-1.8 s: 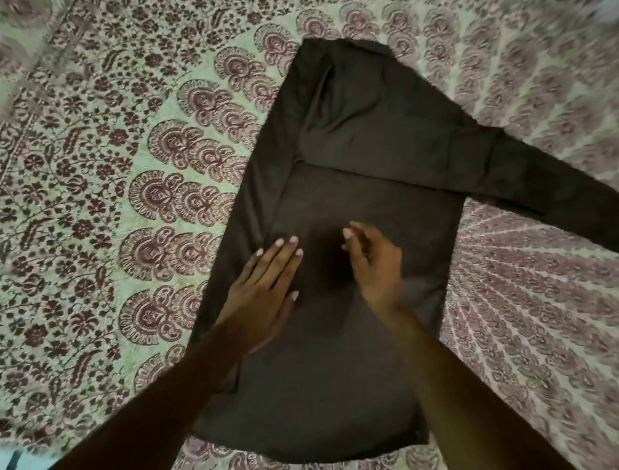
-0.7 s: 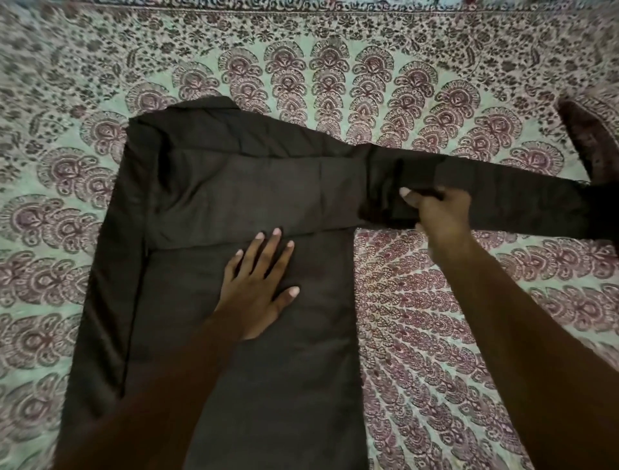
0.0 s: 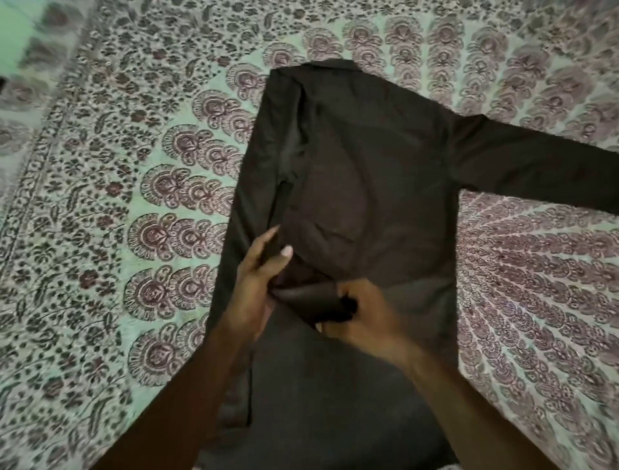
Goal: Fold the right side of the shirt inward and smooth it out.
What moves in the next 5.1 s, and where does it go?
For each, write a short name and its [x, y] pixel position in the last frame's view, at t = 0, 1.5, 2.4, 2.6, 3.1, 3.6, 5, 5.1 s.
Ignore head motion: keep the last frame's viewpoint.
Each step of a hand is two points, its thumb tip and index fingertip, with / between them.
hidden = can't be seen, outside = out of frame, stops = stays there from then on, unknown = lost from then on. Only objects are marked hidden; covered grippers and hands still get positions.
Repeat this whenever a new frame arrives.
left hand: [288, 253]/[286, 229] [258, 387]/[241, 324] [260, 390]/[240, 323] [251, 346]/[241, 311] [256, 265]/[249, 231] stops
right hand: [322, 323]/[319, 317] [255, 329]/[245, 281] [276, 257]/[268, 220] [277, 245]/[268, 208] [292, 208]/[282, 182] [264, 206]/[262, 166] [284, 217]/[293, 177] [291, 208]/[308, 169]

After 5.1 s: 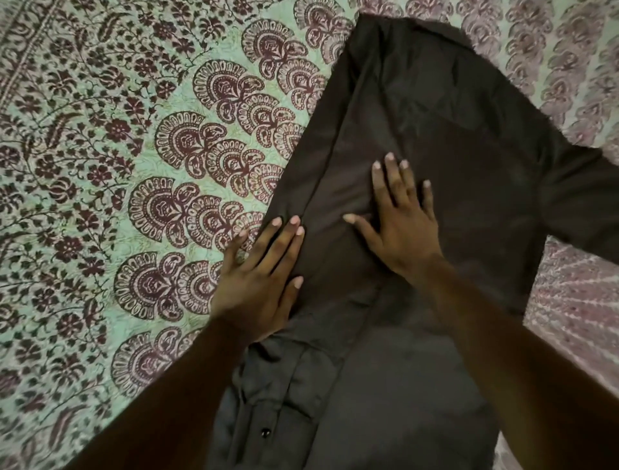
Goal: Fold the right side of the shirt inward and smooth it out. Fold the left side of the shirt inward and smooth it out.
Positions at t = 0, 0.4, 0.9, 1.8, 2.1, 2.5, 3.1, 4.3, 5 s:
dark brown long-sleeved shirt: [392, 271] [392, 271] [392, 271] [392, 271] [392, 271] [440, 214] [373, 227] [394, 244] [391, 219]
left hand: [295, 274]/[295, 228] [284, 335]/[290, 288] [261, 418]/[282, 315] outside [618, 324]/outside [618, 326]/outside outside/[618, 210] [302, 95]/[308, 72] [254, 65]/[237, 15]
right hand: [351, 214]/[381, 166] [314, 323]/[332, 275] [286, 431]/[303, 369] outside outside outside outside [511, 178]/[528, 187] [442, 152]/[453, 154]

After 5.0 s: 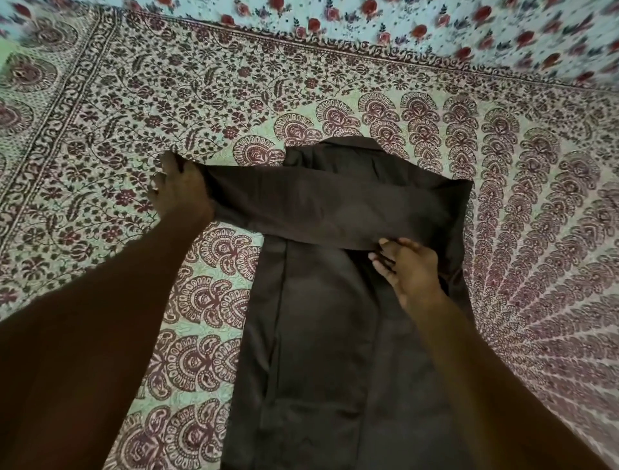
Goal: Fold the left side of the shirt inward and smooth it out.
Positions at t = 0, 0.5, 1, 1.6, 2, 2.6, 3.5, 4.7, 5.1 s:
dark brown long-sleeved shirt: [358, 305] [358, 301] [359, 304] [355, 324] [360, 348] [351, 363] [344, 363] stops
left hand: [207, 208]/[186, 175] [233, 209]/[225, 178] [284, 228]/[275, 193] [401, 352]/[394, 325] outside outside outside outside [449, 469]/[434, 416]
right hand: [382, 243]/[392, 241] [360, 251]/[374, 226] [384, 242]/[390, 227] [448, 333]/[451, 313] [505, 446]/[484, 412] outside [432, 415]/[443, 355] [440, 434]/[423, 385] [455, 390]/[440, 349]

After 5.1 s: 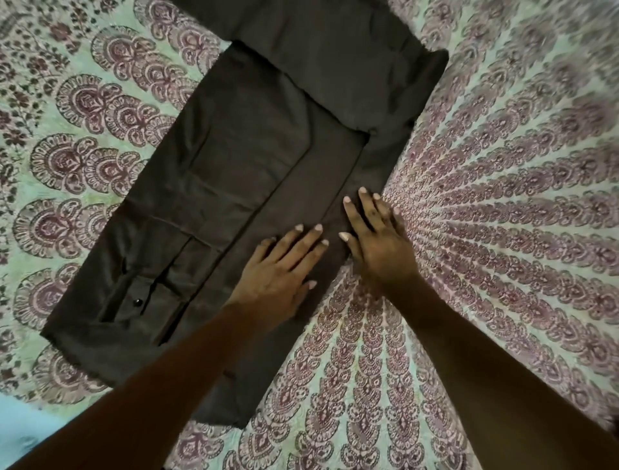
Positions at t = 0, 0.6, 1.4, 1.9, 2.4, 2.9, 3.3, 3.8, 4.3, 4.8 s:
dark brown long-sleeved shirt: [261, 189] [261, 189] [262, 179] [263, 177] [268, 172] stops
left hand: [310, 282]/[318, 243] [306, 278]/[319, 240] [303, 281]/[318, 242] [304, 281]/[318, 241] [304, 280]/[318, 240] [304, 279]/[319, 241] [305, 278]/[319, 240] [292, 305]/[304, 259] [224, 372]/[246, 324] [228, 276]/[241, 262]
right hand: [346, 231]/[351, 199] [374, 160]/[391, 122] [409, 60]/[404, 50] [377, 137]/[387, 125] [377, 108]/[402, 79] [401, 74]/[438, 58] [395, 136]/[433, 111] [326, 247]/[344, 212] [250, 392]/[261, 347] [286, 297]/[292, 280]

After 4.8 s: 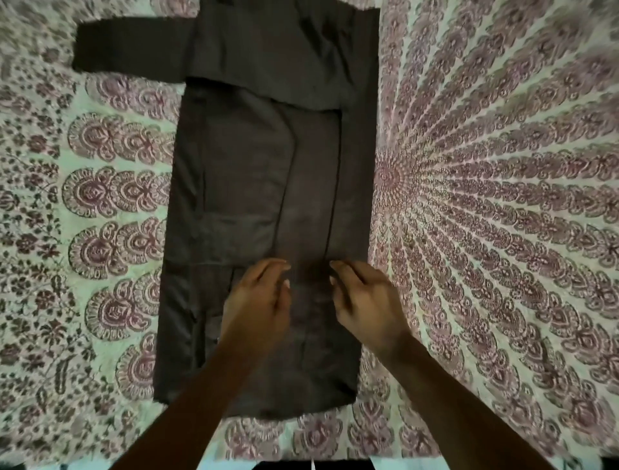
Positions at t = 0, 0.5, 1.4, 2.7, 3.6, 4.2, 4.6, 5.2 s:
dark brown long-sleeved shirt: [276, 174] [276, 174] [269, 148] [275, 181] [275, 175] [276, 177] [274, 148] [276, 158]
left hand: [283, 282]/[286, 267] [203, 130]/[204, 118] [152, 34]/[140, 33] [289, 317]/[279, 317] [278, 288]/[274, 288] [291, 185]/[272, 157] [314, 152]/[307, 119] [308, 159]/[304, 125]
right hand: [338, 278]/[335, 262] [256, 131]/[263, 114] [218, 69]/[231, 64] [322, 266]/[331, 267] [330, 267]/[346, 267] [325, 227]/[343, 229] [354, 72]/[375, 69] [355, 18]/[371, 15]

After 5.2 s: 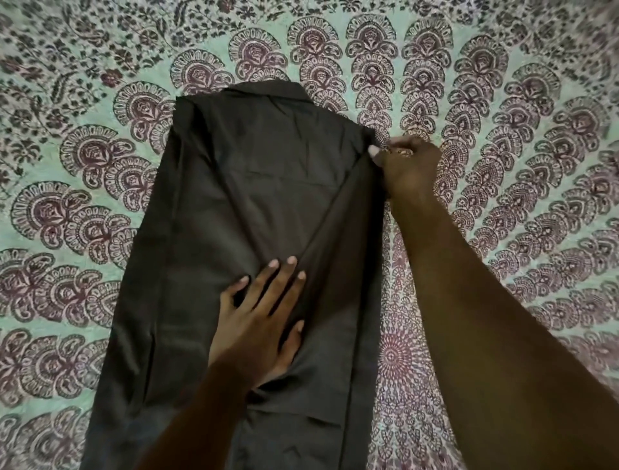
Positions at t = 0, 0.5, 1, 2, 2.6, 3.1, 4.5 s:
left hand: [294, 321]/[293, 273] [294, 318]/[283, 267] [291, 320]/[280, 266] [289, 314]/[281, 264] [279, 298]/[273, 288] [291, 376]/[292, 335] outside
right hand: [366, 149]/[386, 146] [368, 170]/[387, 170] [356, 132]/[376, 125] [342, 224]/[367, 185] [334, 315]/[365, 289] [303, 374]/[362, 327] outside

